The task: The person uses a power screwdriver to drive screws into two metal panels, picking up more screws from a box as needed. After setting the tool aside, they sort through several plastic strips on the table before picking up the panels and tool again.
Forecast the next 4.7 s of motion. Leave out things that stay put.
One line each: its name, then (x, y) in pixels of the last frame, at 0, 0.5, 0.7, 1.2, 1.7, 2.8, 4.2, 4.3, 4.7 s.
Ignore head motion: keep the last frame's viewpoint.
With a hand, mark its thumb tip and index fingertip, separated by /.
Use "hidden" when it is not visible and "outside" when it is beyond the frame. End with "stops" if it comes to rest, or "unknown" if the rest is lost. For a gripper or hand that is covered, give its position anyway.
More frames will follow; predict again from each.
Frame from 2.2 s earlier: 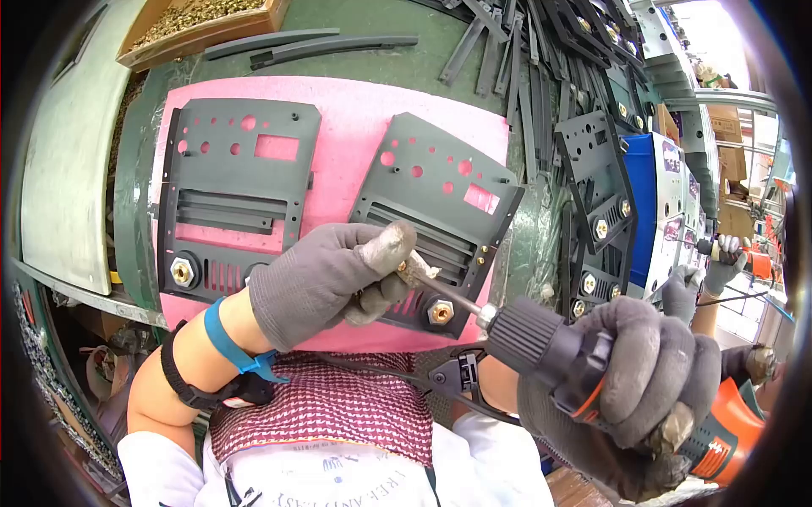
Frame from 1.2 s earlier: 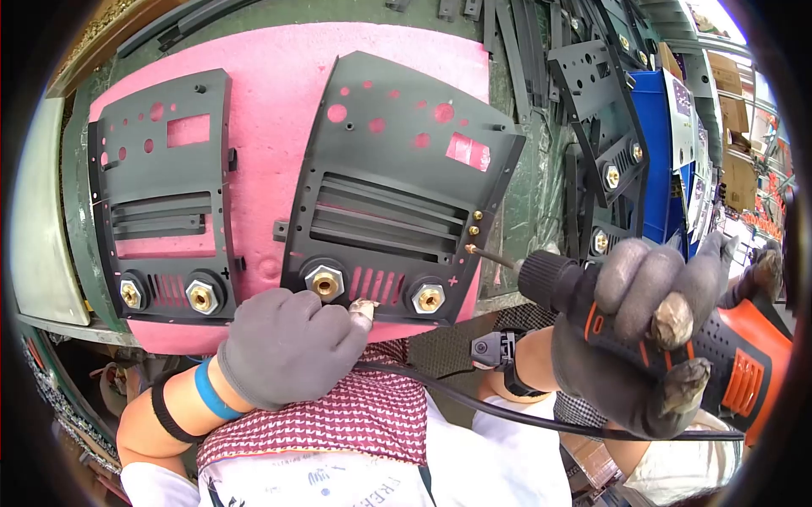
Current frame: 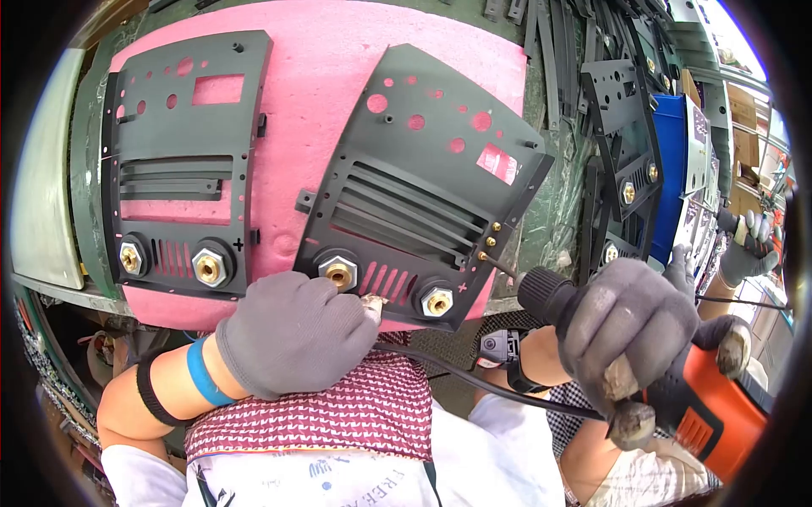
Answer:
orange and black power screwdriver: (647, 361) (652, 455) (641, 481) (638, 485) (647, 398) (621, 366) (672, 433) (657, 469) hidden
dark metal panel with brass terminals: (416, 193) (420, 206) (420, 206) (420, 206) (417, 198) (403, 197) (406, 157) stops
handful of brass screws: hidden (357, 277) (343, 298) hidden hidden hidden hidden hidden hidden
left hand: (348, 323)/(357, 312) (358, 247)/(403, 245) (376, 221)/(399, 266) (384, 256)/(397, 297) (344, 325)/(359, 308) (326, 323)/(334, 312) (362, 292)/(368, 265) (283, 259)/(322, 230) (84, 220)/(138, 261)
right hand: (619, 419)/(620, 390) outside/(684, 476) unknown

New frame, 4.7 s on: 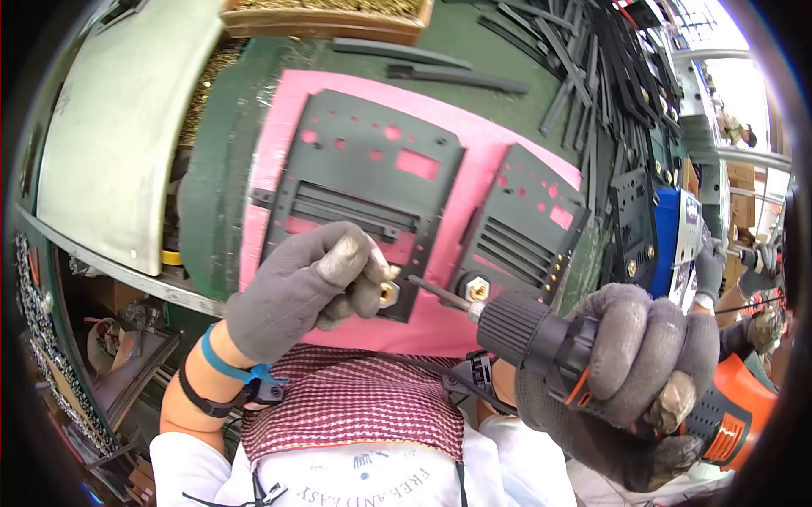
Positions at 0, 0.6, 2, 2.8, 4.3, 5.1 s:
orange and black power screwdriver: (628, 378) (609, 363) (577, 180) (525, 129) (652, 311) (607, 335)
dark metal panel with brass terminals: (362, 200) (362, 200) (373, 198) (366, 199) (358, 177) (358, 177)
left hand: (368, 230)/(379, 275) (336, 208)/(377, 262) (327, 316)/(330, 287) (381, 196)/(402, 152) (351, 165)/(392, 187) (337, 175)/(386, 225)
right hand: (658, 387)/(663, 386) outside/(664, 388) (658, 172)/(577, 124) (599, 167)/(551, 85) (707, 442)/(726, 309) outside/(699, 364)

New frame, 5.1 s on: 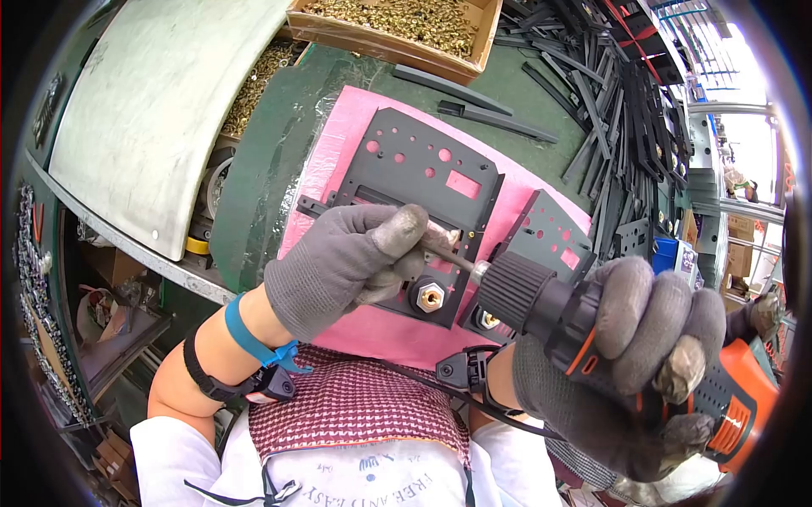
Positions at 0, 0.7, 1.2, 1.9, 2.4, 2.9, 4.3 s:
orange and black power screwdriver: (628, 355) (610, 313) (578, 296) (560, 297) (590, 342) (594, 338) (586, 332)
dark metal panel with brass terminals: (412, 205) (397, 230) (393, 226) (394, 225) (402, 219) (402, 219) (390, 225)
left hand: (418, 208)/(442, 255) (357, 334)/(364, 312) (342, 329)/(351, 308) (347, 327)/(355, 310) (384, 235)/(409, 248) (375, 225)/(404, 256) (350, 332)/(355, 306)
right hand: (663, 469)/(680, 373) (643, 396)/(646, 333) (602, 375)/(605, 317) (560, 357)/(571, 298) (624, 444)/(637, 364) (622, 461)/(651, 352) (628, 425)/(628, 337)

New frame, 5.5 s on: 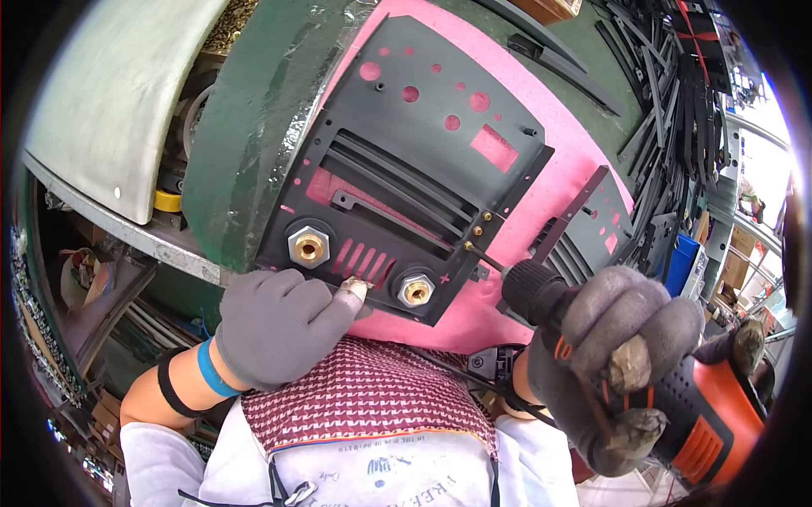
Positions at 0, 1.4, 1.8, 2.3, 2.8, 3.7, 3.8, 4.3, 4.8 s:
orange and black power screwdriver: (634, 368) (650, 461) (639, 458) (663, 412) (644, 387) (637, 427) (647, 432) (664, 463) (667, 496)
dark metal panel with brass terminals: (406, 175) (433, 197) (433, 197) (415, 180) (429, 192) (475, 253) (479, 247) (488, 227) (488, 227)
left hand: (344, 313)/(355, 289) (488, 257)/(467, 302) (496, 256)/(487, 300) (359, 314)/(375, 294) (383, 325)/(401, 307) (398, 326)/(415, 290) (394, 291)/(423, 265) (470, 278)/(437, 293) (448, 281)/(453, 306)
right hand: (657, 382)/(643, 351) outside/(682, 468) (665, 497)/(667, 464) (663, 487)/(689, 417) (647, 443)/(647, 400) (615, 467)/(644, 425) (635, 468)/(658, 426) outside/(681, 475) unknown

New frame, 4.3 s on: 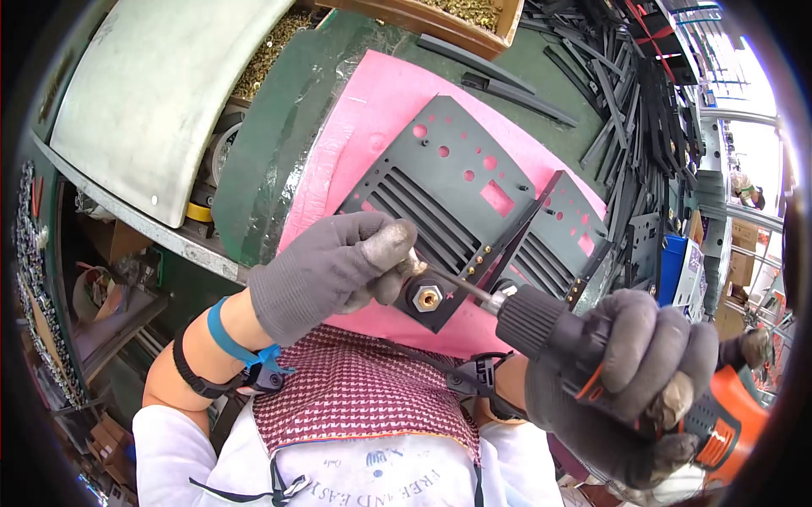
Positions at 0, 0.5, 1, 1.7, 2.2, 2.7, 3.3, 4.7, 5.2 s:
orange and black power screwdriver: (632, 380) (627, 386) (605, 347) (404, 253) (386, 262) (495, 304) (521, 304) (723, 343) (633, 423)
left hand: (416, 236)/(404, 266) (389, 221)/(411, 265) (345, 250)/(347, 191) (356, 258)/(352, 221) (350, 259)/(351, 233) (307, 181)/(346, 177) (327, 190)/(351, 220) (159, 118)/(193, 146) (317, 177)/(341, 221)
right hand: (651, 459)/(664, 399) (637, 498)/(667, 404) (646, 434)/(642, 348) (406, 311)/(413, 224) (358, 332)/(387, 230) outside/(550, 331) (631, 492)/(595, 304) (678, 368)/(711, 286) unknown

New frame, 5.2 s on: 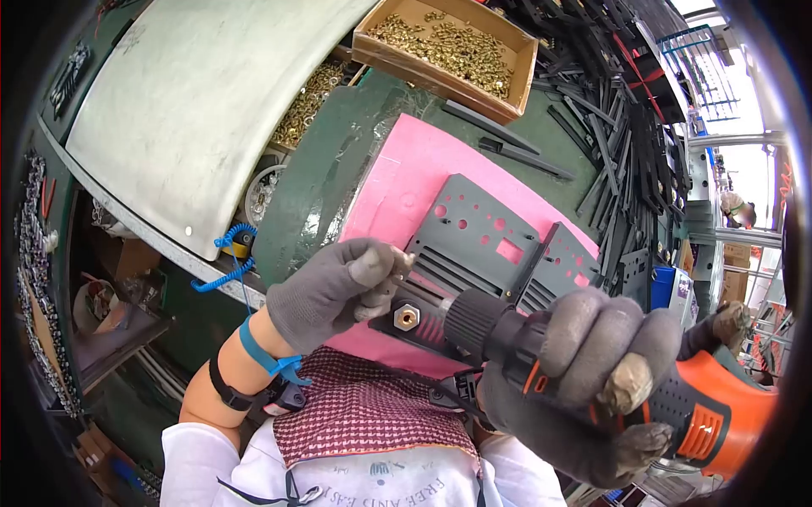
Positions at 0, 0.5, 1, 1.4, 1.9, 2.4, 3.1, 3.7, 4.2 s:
orange and black power screwdriver: (609, 380) (579, 376) (525, 276) (490, 256) (473, 263) (517, 291) (523, 297) (533, 268) (493, 242)
dark metal panel with brass terminals: (463, 264) (463, 264) (462, 260) (460, 256) (451, 255) (436, 255) (436, 255) (457, 255) (450, 254)
left hand: (381, 237)/(394, 271) (381, 248)/(408, 277) (398, 293)/(399, 247) (399, 286)/(400, 253) (393, 289)/(394, 254) (365, 228)/(389, 242) (367, 226)/(380, 254) (404, 284)/(405, 239) (398, 281)/(401, 247)
right hand: (650, 458)/(632, 389) (615, 435)/(622, 371) (537, 328)/(523, 251) (492, 285)/(478, 235) (468, 296)/(482, 246) (577, 356)/(555, 286) (599, 387)/(574, 288) (567, 287)/(547, 251) (496, 269)/(486, 236)

